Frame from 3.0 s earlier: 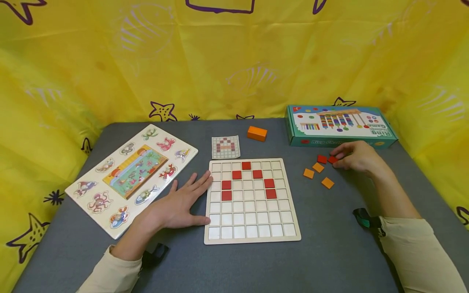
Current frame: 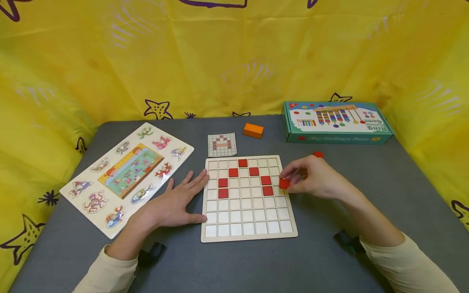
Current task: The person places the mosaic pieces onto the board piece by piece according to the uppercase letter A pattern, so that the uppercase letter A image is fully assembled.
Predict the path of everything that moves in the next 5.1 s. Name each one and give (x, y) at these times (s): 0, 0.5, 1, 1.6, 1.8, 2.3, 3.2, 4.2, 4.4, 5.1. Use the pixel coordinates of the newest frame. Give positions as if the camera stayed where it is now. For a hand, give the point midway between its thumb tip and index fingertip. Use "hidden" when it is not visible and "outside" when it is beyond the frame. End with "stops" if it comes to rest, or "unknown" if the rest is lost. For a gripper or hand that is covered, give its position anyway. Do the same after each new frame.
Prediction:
red square mosaic tile: (284, 184) (277, 194) (275, 199) (273, 202) (273, 202) stops
right hand: (284, 186) (276, 197) (274, 202) (273, 205) (273, 205) (271, 205) (272, 203) (302, 164) (307, 158) (317, 156)

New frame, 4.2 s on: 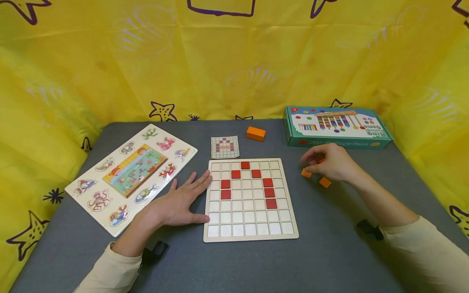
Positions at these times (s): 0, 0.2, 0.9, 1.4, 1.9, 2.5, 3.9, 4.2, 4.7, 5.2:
red square mosaic tile: (320, 160) (320, 160) (319, 159) (320, 159) (319, 159) (320, 157) (290, 171) (283, 176) (269, 185) (253, 192)
right hand: (303, 167) (309, 161) (318, 159) (319, 160) (320, 160) (320, 159) (289, 173) (281, 179) (267, 187) (251, 195)

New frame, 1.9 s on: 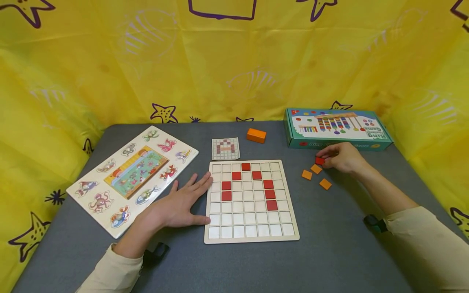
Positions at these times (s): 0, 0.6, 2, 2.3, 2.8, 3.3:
red square mosaic tile: (320, 160) (321, 159) (291, 172) (283, 178) (269, 186) (254, 193)
right hand: (320, 161) (321, 160) (290, 174) (282, 180) (268, 189) (252, 196)

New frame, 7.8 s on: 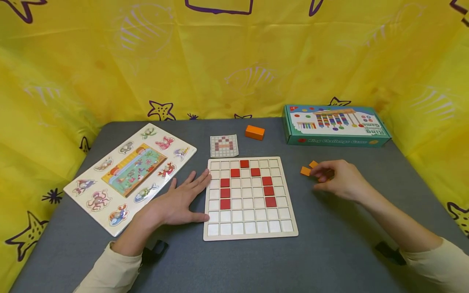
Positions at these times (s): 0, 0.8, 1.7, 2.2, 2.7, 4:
orange square mosaic tile: (322, 179) (323, 180) (325, 180) (322, 180) (314, 180) (273, 182)
right hand: (311, 183) (324, 181) (325, 183) (322, 182) (314, 182) (272, 185)

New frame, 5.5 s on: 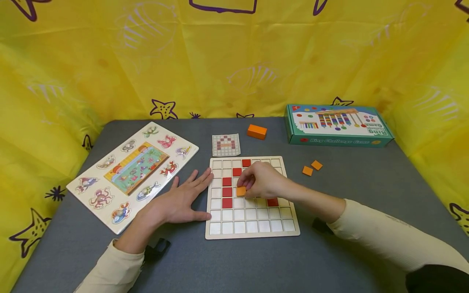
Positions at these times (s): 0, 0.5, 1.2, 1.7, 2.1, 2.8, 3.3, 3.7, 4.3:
right hand: (240, 195) (235, 195) (237, 193) (243, 186) (251, 181) (272, 172) (284, 169) (295, 167) (302, 167)

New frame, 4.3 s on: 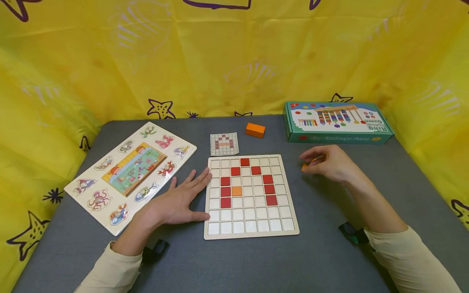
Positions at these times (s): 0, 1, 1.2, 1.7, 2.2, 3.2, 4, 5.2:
orange square mosaic tile: (304, 168) (306, 169) (307, 169) (307, 169) (304, 169) (284, 172) (262, 183) (248, 191)
right hand: (301, 165) (305, 170) (305, 170) (306, 171) (304, 170) (284, 173) (261, 185) (247, 194)

